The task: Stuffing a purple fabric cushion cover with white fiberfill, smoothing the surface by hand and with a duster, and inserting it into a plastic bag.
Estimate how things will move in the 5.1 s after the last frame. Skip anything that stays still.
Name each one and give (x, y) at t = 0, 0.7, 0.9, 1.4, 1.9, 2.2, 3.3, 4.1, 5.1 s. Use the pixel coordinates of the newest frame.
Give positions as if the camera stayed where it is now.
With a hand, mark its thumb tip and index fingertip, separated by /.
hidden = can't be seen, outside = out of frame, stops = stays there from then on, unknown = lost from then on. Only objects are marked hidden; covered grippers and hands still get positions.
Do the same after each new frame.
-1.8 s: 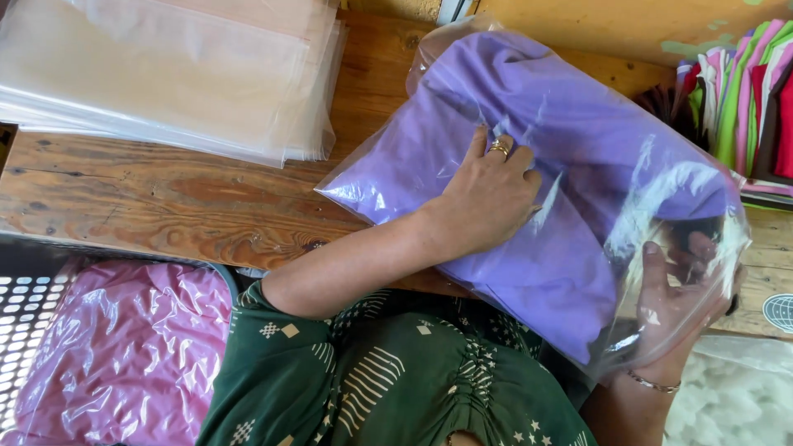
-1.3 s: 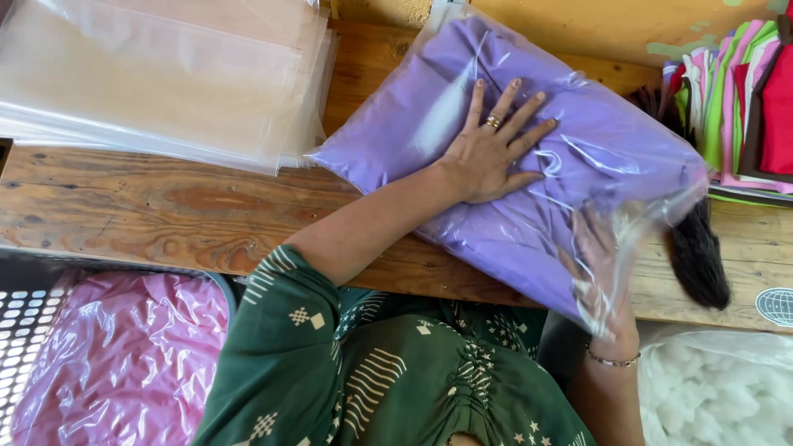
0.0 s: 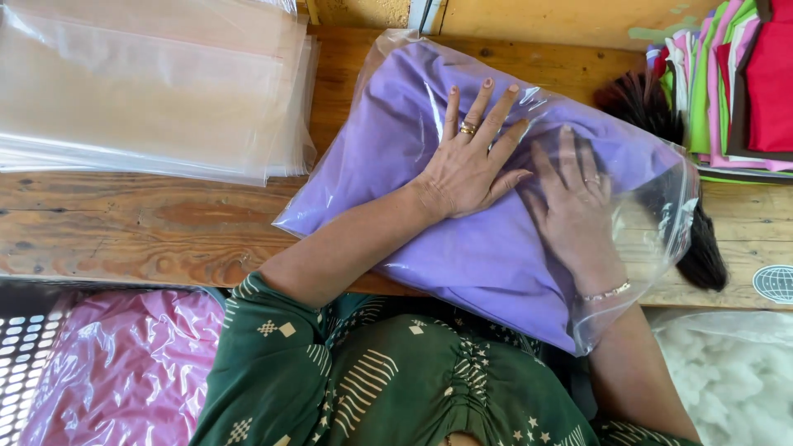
purple cushion: (483, 192) (458, 175) (450, 172) (441, 162) (446, 167) (442, 167) (449, 165) (447, 167) (450, 182)
clear plastic bag: (502, 198) (483, 178) (478, 173) (468, 163) (469, 174) (470, 176) (471, 173) (468, 175) (467, 190)
left hand: (532, 173)/(529, 120) (530, 175)/(516, 121) (529, 179)/(522, 128) (509, 141)/(503, 96) (485, 122)/(467, 77) (492, 128)/(483, 75) (498, 135)/(475, 81) (494, 235)/(497, 172) (506, 256)/(511, 183)
right hand: (524, 189)/(536, 146) (484, 147)/(489, 112) (471, 147)/(477, 108) (453, 147)/(457, 99) (513, 132)/(534, 93) (514, 126)/(521, 101) (555, 259)/(555, 228) (521, 301)/(536, 250) (648, 268)/(602, 278)

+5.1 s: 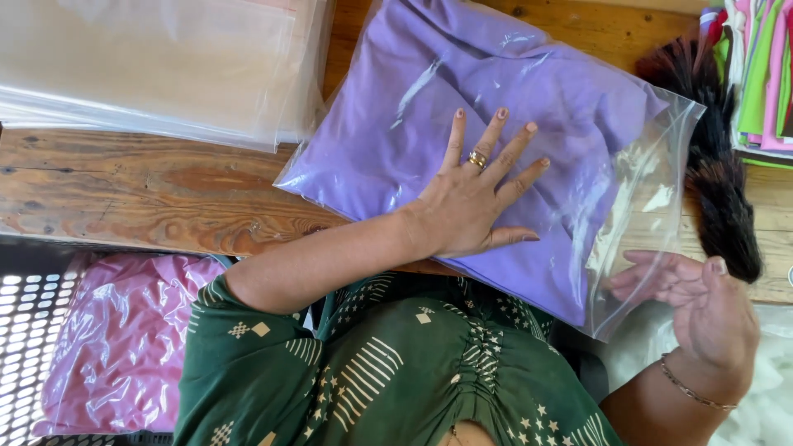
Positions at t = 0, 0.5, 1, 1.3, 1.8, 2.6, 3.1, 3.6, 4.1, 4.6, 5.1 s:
purple cushion: (477, 155) (516, 142) (520, 139) (519, 139) (519, 141) (504, 129) (506, 132) (514, 123) (516, 130) (514, 130) (522, 119)
clear plastic bag: (496, 164) (544, 142) (543, 140) (533, 140) (530, 140) (518, 128) (520, 131) (523, 123) (533, 131) (527, 131) (530, 119)
left hand: (535, 237)/(546, 158) (548, 189)/(548, 114) (517, 167)/(505, 103) (517, 172)/(508, 113) (502, 76)/(477, 18) (515, 68)/(504, 17) (515, 82)/(500, 29) (489, 81)/(463, 41) (535, 73)/(530, 31) (524, 70)/(528, 33) (535, 166)/(535, 112)
right hand: (687, 257)/(633, 265) (678, 191)/(751, 149) (550, 180)/(581, 131) (544, 176)/(577, 133) (642, 70)/(670, 32) (540, 78)/(564, 40) (544, 75)/(570, 38) (595, 63)/(628, 38) (544, 42)/(556, 2) (563, 44)/(588, 6) (516, 157)/(538, 106)

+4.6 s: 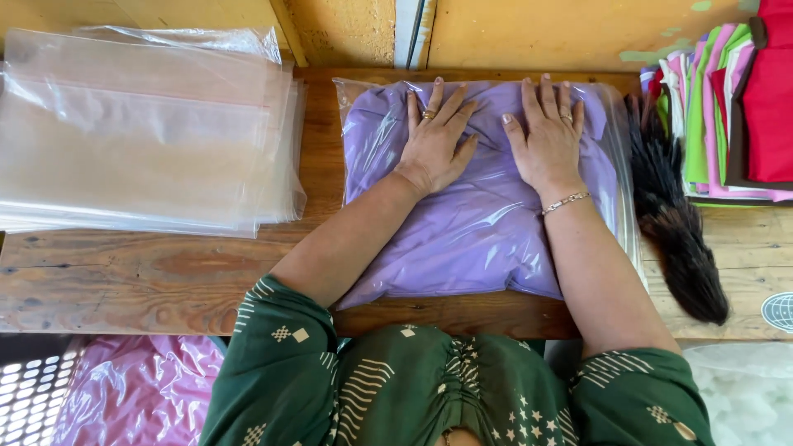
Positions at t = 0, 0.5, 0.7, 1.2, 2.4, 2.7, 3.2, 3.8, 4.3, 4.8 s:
left hand: (476, 137)/(476, 103) (489, 234)/(485, 181) (475, 260)/(473, 200) (481, 279)/(472, 201) (521, 142)/(489, 94) (528, 161)/(496, 110) (528, 152)/(492, 106) (528, 169)/(492, 121) (529, 151)/(492, 110) (509, 132)/(486, 85)
right hand: (507, 115)/(527, 78) (473, 223)/(489, 173) (467, 232)/(491, 180) (468, 238)/(490, 182) (520, 121)/(541, 86) (515, 135)/(543, 95) (514, 131)/(542, 91) (506, 146)/(537, 109) (510, 131)/(531, 100) (555, 139)/(585, 104)

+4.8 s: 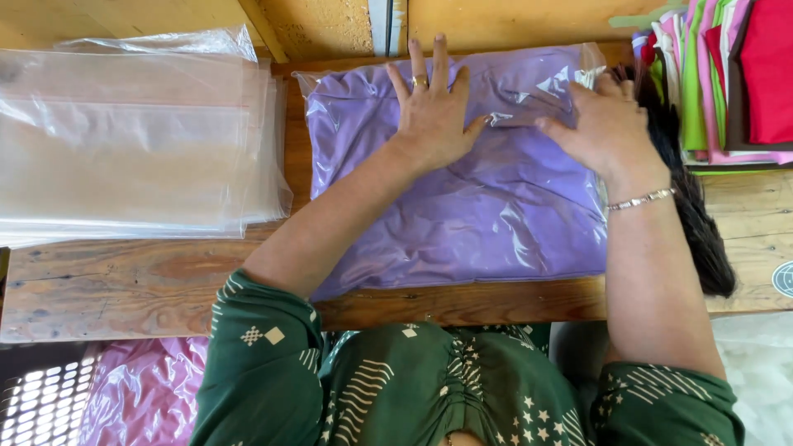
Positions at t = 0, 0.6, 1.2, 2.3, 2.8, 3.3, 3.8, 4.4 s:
purple cushion: (456, 170) (429, 224) (438, 214) (427, 213) stops
clear plastic bag: (463, 170) (436, 224) (449, 214) (440, 212) (440, 211) (439, 211) (442, 213) (433, 215)
left hand: (490, 117)/(464, 70) (471, 200)/(454, 138) (546, 171)/(549, 123) (530, 170)/(537, 120) (529, 164)/(535, 119) (531, 168)/(537, 122) stops
right hand: (536, 121)/(567, 82) (557, 245)/(590, 210) (478, 268)/(506, 215) (505, 239)/(535, 181) (483, 228)/(519, 178) (493, 231)/(523, 179) (600, 125)/(611, 118) (568, 123)/(577, 117)

